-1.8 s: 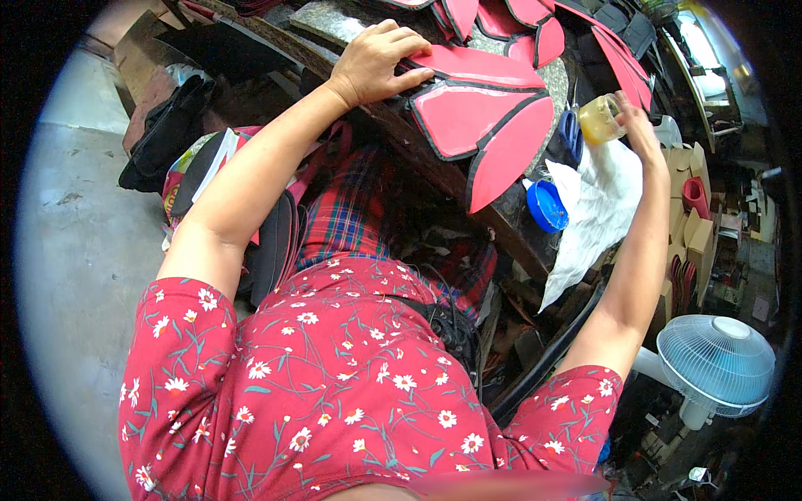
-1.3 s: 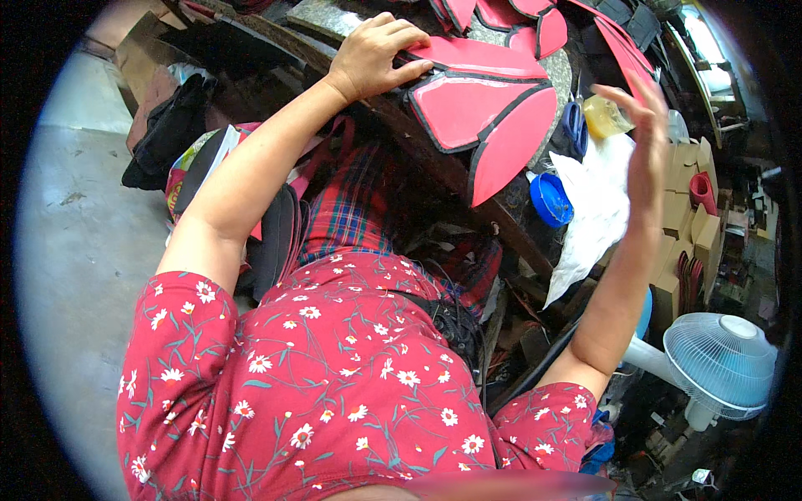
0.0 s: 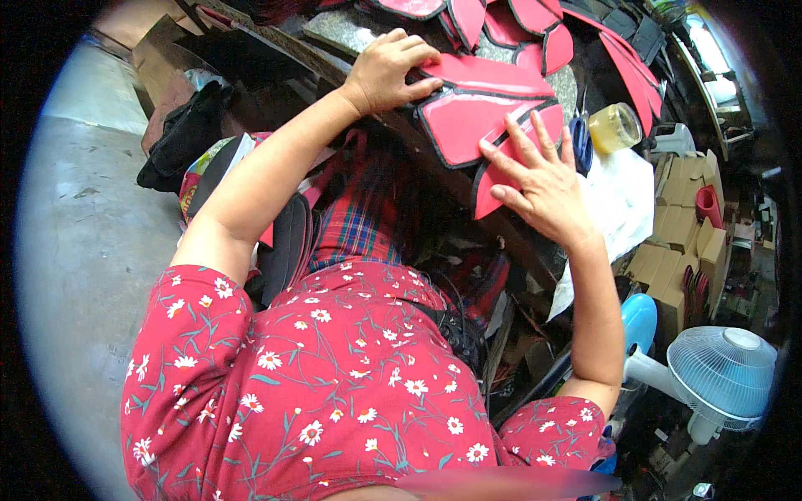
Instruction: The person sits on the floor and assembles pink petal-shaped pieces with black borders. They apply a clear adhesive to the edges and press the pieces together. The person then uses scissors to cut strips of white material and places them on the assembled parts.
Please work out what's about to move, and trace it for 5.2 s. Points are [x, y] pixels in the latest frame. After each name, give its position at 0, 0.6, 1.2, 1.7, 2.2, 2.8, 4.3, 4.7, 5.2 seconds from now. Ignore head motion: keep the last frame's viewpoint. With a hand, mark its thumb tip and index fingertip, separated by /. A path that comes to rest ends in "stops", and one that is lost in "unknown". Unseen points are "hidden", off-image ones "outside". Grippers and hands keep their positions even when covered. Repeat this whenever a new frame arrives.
pink petal-shaped panel with black borders: [486, 115] [522, 106] [587, 12] outside outside stops
left hand: [439, 83]/[435, 62] [475, 61]/[493, 35] outside outside [446, 71]/[454, 52] [437, 70]/[444, 59] [437, 67]/[442, 56] stops
right hand: [491, 189]/[485, 144] [559, 245]/[564, 213] [581, 247]/[596, 221] [589, 214]/[602, 187] [607, 103]/[621, 111] [638, 115]/[636, 115] [519, 127]/[546, 89] [511, 165]/[509, 127] [568, 147]/[594, 118]

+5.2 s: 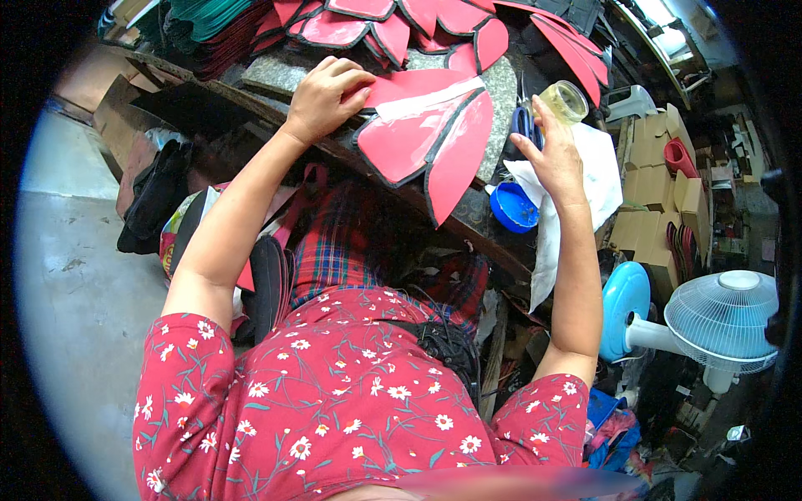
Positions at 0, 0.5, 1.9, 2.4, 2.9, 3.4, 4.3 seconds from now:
clear jar of yellow adhesive: [563, 105] [552, 101] [554, 104] [554, 104] [554, 104] [548, 102] [530, 44]
blue jar lid: [514, 207] [514, 207] [564, 159] [580, 92] [567, 89] [568, 91] [545, 34]
right hand: [514, 137]/[535, 102] [553, 110]/[558, 107] [583, 177]/[610, 137] [597, 85]/[604, 72] [575, 59]/[588, 51] [577, 71]/[597, 59] [533, 41]/[560, 27]

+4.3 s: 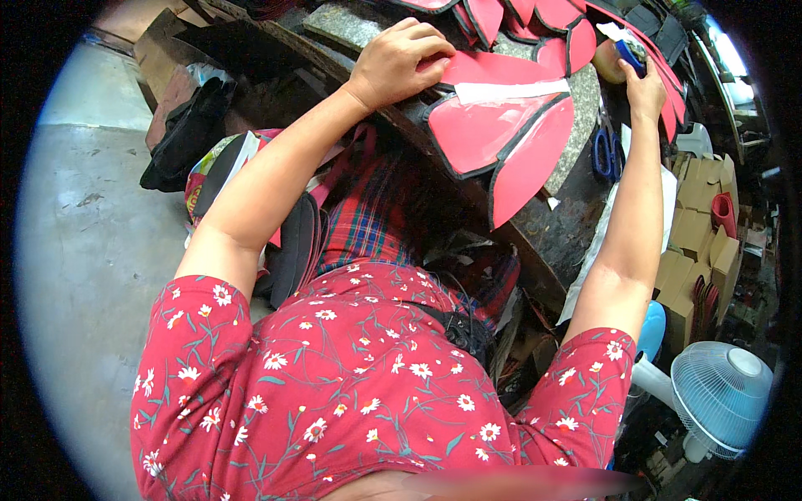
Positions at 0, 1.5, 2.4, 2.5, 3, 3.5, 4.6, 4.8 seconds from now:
sheet of white material: [612, 225] [612, 225] [632, 230] [632, 234] [587, 260] [530, 252] [576, 200] [570, 187]
blue-handled scissors: [604, 138] [604, 138] [604, 138] [604, 138] [604, 138] [604, 138] [597, 336] [553, 316]
left hand: [443, 61]/[451, 51] [442, 49]/[447, 43] [421, 100]/[425, 78] [442, 166]/[454, 145] [561, 263]/[558, 238] [482, 189]/[521, 174] [639, 114]/[635, 112] [643, 100]/[642, 95]
right hand: [618, 59]/[647, 53] [498, 239]/[532, 195] [574, 304]/[599, 279] [589, 309]/[614, 291] [518, 308]/[578, 273] [607, 230]/[617, 206] [577, 344]/[584, 335] [541, 328]/[544, 328]

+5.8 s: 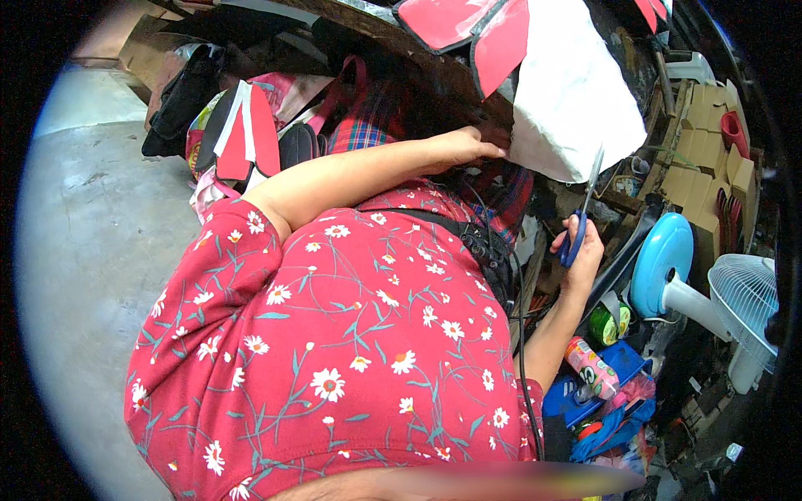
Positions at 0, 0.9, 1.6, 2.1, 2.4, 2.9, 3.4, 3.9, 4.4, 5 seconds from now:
sheet of white material: [571, 100] [567, 108] [573, 105] [575, 109] [575, 110] [583, 111] [586, 111] [585, 113] [584, 116] [590, 125]
blue-handled scissors: [583, 213] [586, 204] [568, 242] [544, 251] [542, 257] [543, 265] [546, 268] [547, 276] [542, 281] [543, 270]
left hand: [507, 155]/[508, 149] [485, 190]/[512, 159] [511, 186]/[525, 169] [512, 179]/[526, 168] [511, 190]/[527, 170] [539, 214]/[566, 150] [538, 216]/[564, 137] [534, 209]/[560, 142] [532, 206]/[558, 131] [530, 233]/[563, 139]
right hand: [571, 213]/[565, 224] [576, 202]/[568, 213] [547, 261]/[549, 253] [528, 273]/[532, 266] [528, 281]/[531, 274] [527, 290]/[526, 271] [541, 299]/[525, 287] [539, 307]/[525, 298] [537, 308]/[523, 306] [538, 290]/[521, 293]

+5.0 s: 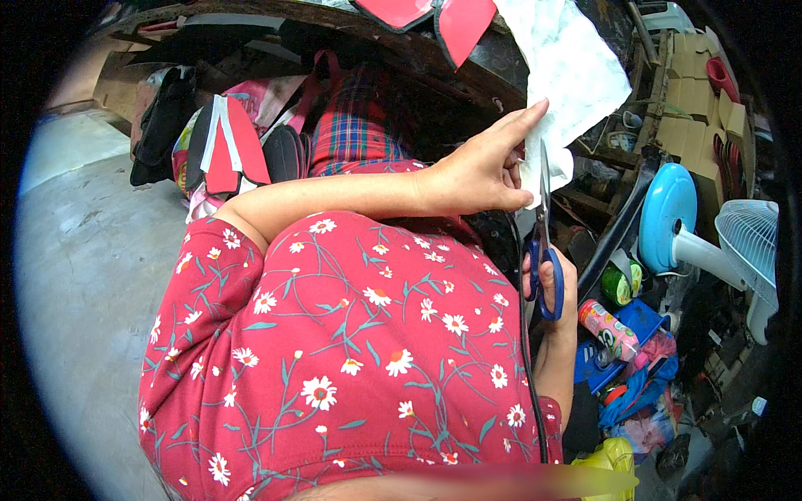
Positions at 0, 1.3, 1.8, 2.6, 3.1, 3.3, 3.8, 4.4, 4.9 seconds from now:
sheet of white material: [570, 81] [568, 96] [567, 95] [567, 89] [569, 95] [566, 93] [561, 91] [567, 95] [570, 98]
blue-handled scissors: [544, 238] [548, 230] [544, 229] [545, 221] [543, 211] [543, 212] [550, 216] [550, 214] [550, 209]
left hand: [525, 200]/[544, 99] [527, 190]/[537, 96] [528, 155]/[532, 84] [530, 174]/[536, 93] [527, 151]/[530, 73] [528, 156]/[533, 79] [526, 132]/[526, 62] [529, 148]/[529, 61] [526, 161]/[534, 73]
right hand: [541, 259]/[525, 264] [546, 253]/[531, 263] [539, 249]/[529, 261] [545, 235]/[527, 250] [546, 231]/[527, 241] [547, 232]/[528, 247] [558, 241]/[531, 246] [560, 236]/[531, 246] [560, 227]/[531, 241]

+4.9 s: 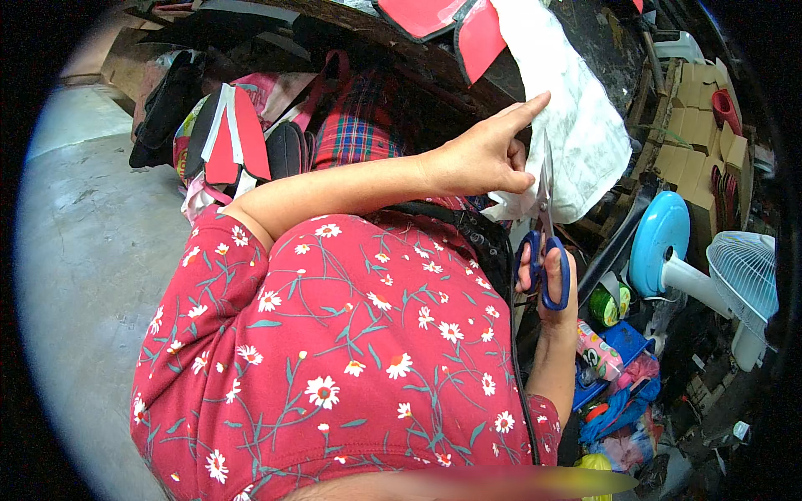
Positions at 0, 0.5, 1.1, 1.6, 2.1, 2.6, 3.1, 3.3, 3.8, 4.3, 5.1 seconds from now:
sheet of white material: [576, 123] [567, 113] [569, 115] [570, 117] [561, 110] [564, 116] [569, 108] [563, 108] [565, 100] [553, 94] [552, 97]
blue-handled scissors: [546, 228] [541, 226] [544, 212] [546, 206] [537, 213] [543, 202] [543, 193] [540, 196] [540, 184] stops
left hand: [528, 180]/[544, 95] [525, 137]/[525, 73] [531, 159]/[532, 75] [537, 171]/[537, 76] [534, 135]/[525, 65] [539, 158]/[533, 72] [535, 143]/[534, 55] [530, 139]/[533, 57] [537, 131]/[541, 43] [529, 121]/[527, 33] [528, 133]/[528, 39]
right hand: [555, 247]/[525, 257] [543, 240]/[526, 257] [555, 231]/[524, 245] [557, 228]/[519, 232] [543, 233]/[521, 245] [554, 221]/[520, 235] [550, 218]/[520, 225] [550, 222]/[520, 231] [552, 209]/[515, 214] [550, 221]/[511, 221] [559, 214]/[513, 221]

